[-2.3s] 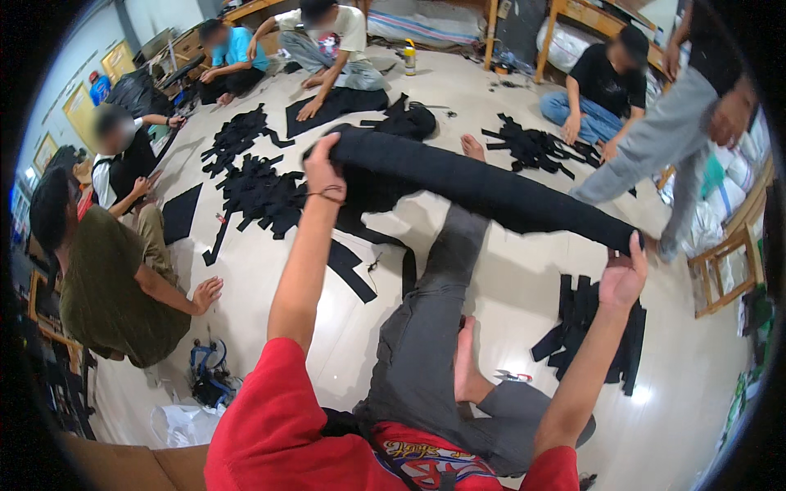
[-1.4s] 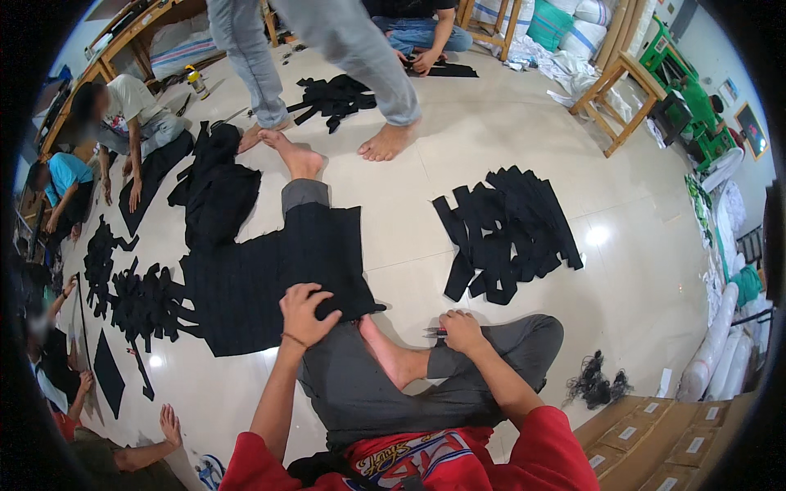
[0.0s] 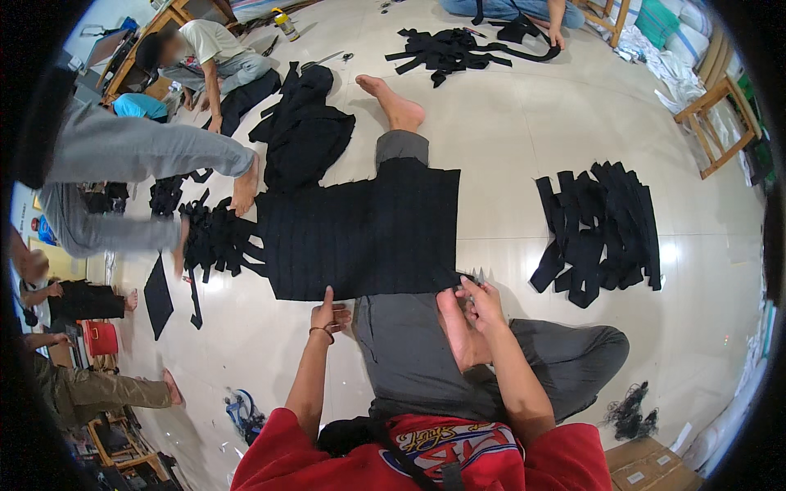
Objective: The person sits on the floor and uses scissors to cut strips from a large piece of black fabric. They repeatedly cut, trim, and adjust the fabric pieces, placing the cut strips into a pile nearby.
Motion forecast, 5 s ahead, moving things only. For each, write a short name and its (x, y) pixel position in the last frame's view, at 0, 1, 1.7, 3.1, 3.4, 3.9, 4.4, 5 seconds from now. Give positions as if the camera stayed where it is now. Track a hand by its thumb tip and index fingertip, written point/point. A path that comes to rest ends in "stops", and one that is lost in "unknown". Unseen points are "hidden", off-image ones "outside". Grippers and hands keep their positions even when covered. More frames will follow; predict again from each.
large black fabric panel: (356, 236) (371, 281) (381, 272) (373, 272) (385, 275) (367, 277) (368, 278) (360, 227)
red-handled thread snips: (476, 282) (492, 346) (481, 350) (484, 350) (484, 346) (489, 334) (511, 326) (543, 239)
left hand: (328, 285)/(341, 305) (281, 336)/(276, 337) (442, 233)/(438, 216) (430, 229)/(430, 214) (424, 218)/(421, 204) (328, 319)/(332, 337) (322, 325)/(328, 335) (215, 246)/(223, 246)
right hand: (464, 280)/(469, 286) (479, 352)/(482, 346) (473, 351)/(479, 351) (474, 352)/(477, 353) (473, 349)/(477, 349) (473, 336)/(477, 340) (496, 329)/(499, 330) (523, 235)/(523, 241)

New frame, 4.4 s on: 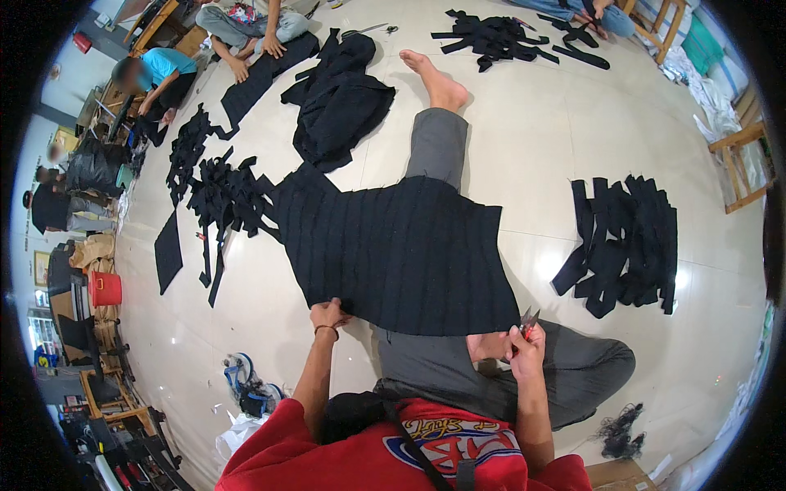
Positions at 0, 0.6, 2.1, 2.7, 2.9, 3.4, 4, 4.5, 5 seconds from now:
large black fabric panel: (391, 255) (395, 202) (408, 241) stops
red-handled thread snips: (528, 325) (580, 241) (510, 288) stops
left hand: (334, 297)/(339, 308) (235, 204)/(244, 205) (474, 290)/(475, 282) (472, 294)/(477, 289) (474, 296)/(476, 291) (473, 299)/(474, 291) (474, 298)/(474, 292) (471, 298)/(470, 295) (469, 304)/(470, 296)
right hand: (513, 325)/(515, 327) (560, 235)/(559, 241) (492, 289)/(500, 289) (491, 286)/(496, 277) (491, 286)/(498, 280) (486, 288)/(490, 284) stops

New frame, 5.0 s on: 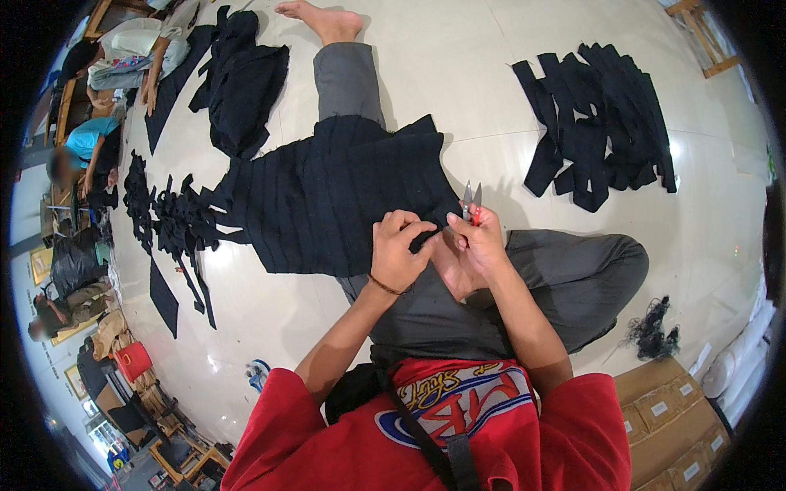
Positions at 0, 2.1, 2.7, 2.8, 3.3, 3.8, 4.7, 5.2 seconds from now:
left hand: (432, 239)/(430, 230) (433, 238)/(434, 231) (437, 235)/(435, 228) (436, 234)/(435, 229) (434, 235)/(432, 233) (431, 243)/(429, 239) (444, 237)/(446, 245) (441, 253)/(442, 256)

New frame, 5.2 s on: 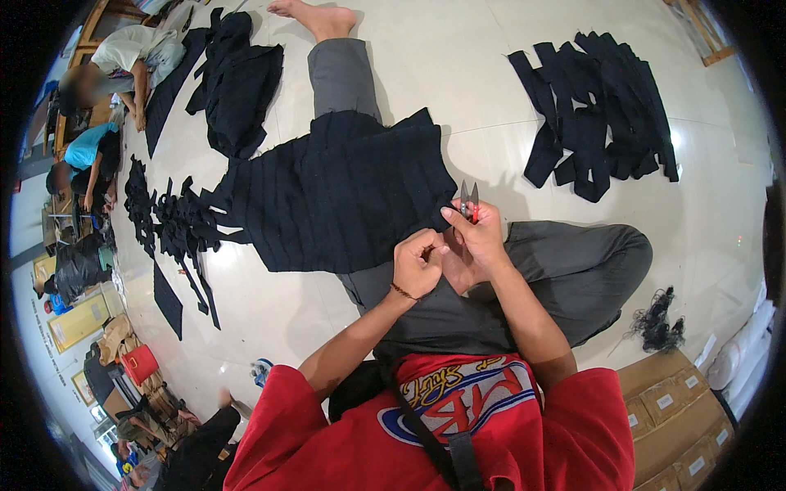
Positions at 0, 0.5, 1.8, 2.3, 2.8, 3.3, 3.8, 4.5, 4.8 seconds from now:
large black fabric panel: (338, 193) (337, 194) (334, 196) (338, 193) (334, 193) (327, 193) (310, 200) stops
red-handled thread snips: (469, 204) (471, 202) (476, 200) (472, 206) (461, 215) (443, 207) (464, 195) stops
left hand: (441, 246)/(441, 250) (451, 274)/(458, 278) (441, 261)/(443, 265) (444, 235)/(444, 250) (428, 237)/(426, 244) (412, 231)/(414, 240) (417, 217)/(421, 230) (419, 218)/(421, 230) (411, 245)/(415, 246)
right hand: (445, 210)/(450, 211) (447, 208)/(452, 208) (454, 206)/(459, 205) (450, 211)/(455, 211) (438, 227)/(444, 223) (428, 221)/(431, 204) (445, 201)/(448, 199) (449, 195)/(452, 192) (458, 200)/(456, 193)

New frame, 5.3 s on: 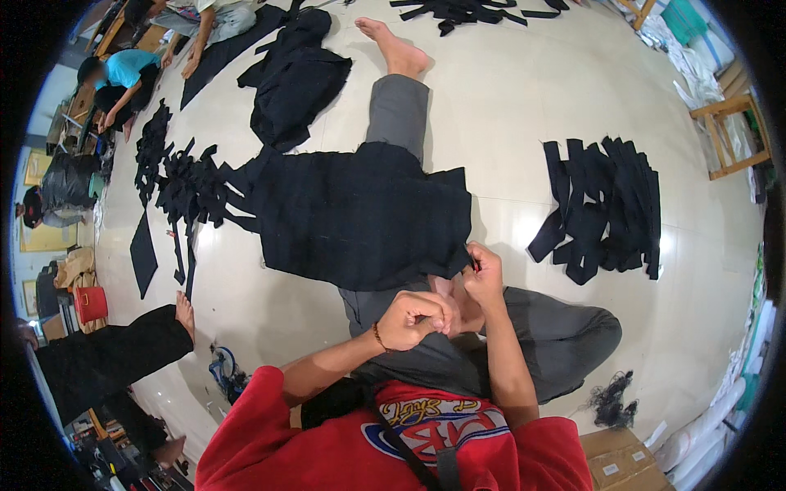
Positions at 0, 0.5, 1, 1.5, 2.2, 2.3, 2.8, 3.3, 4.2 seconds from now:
left hand: (442, 323)/(434, 331) (450, 361)/(440, 360) (442, 347)/(451, 341) (443, 291)/(443, 280) (427, 272)/(433, 269) (428, 271)/(433, 268) (436, 284)/(441, 277) (442, 284)/(443, 274) (438, 282)/(435, 280)

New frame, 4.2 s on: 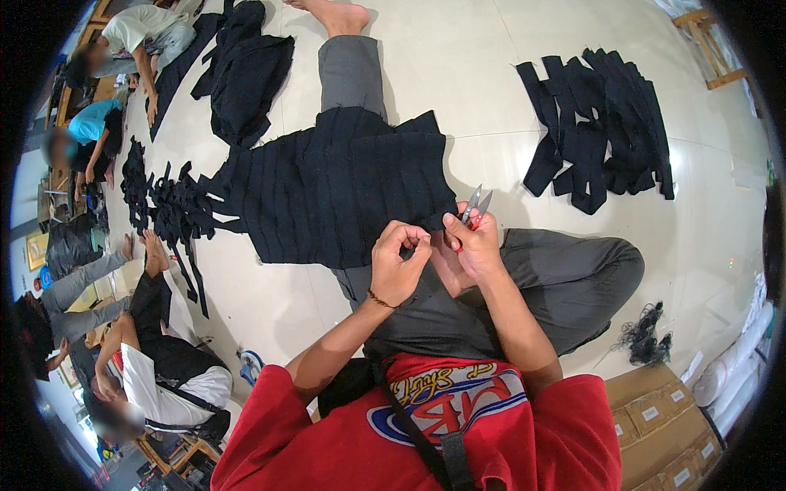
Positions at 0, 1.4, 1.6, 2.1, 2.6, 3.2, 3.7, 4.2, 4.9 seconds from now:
large black fabric panel: (340, 188) (337, 190) (337, 190) (337, 190) (343, 190) (344, 191) (339, 182) (323, 190) (338, 186)
red-handled thread snips: (473, 211) (523, 217) stops
left hand: (427, 241)/(423, 239) (442, 285)/(440, 278) (443, 286)/(440, 280) (412, 184)/(412, 182) (434, 146)/(412, 114) (411, 92)/(401, 84) (377, 62)/(365, 59) (359, 67)/(353, 71) (402, 96)/(393, 90)
right hand: (447, 215)/(455, 210) (453, 243)/(448, 256) (440, 240)/(442, 249) (466, 263)/(465, 268) (486, 248)/(489, 256) (524, 271)/(526, 280) (532, 255)/(537, 262) (483, 265)/(487, 265) (474, 244)/(481, 243)

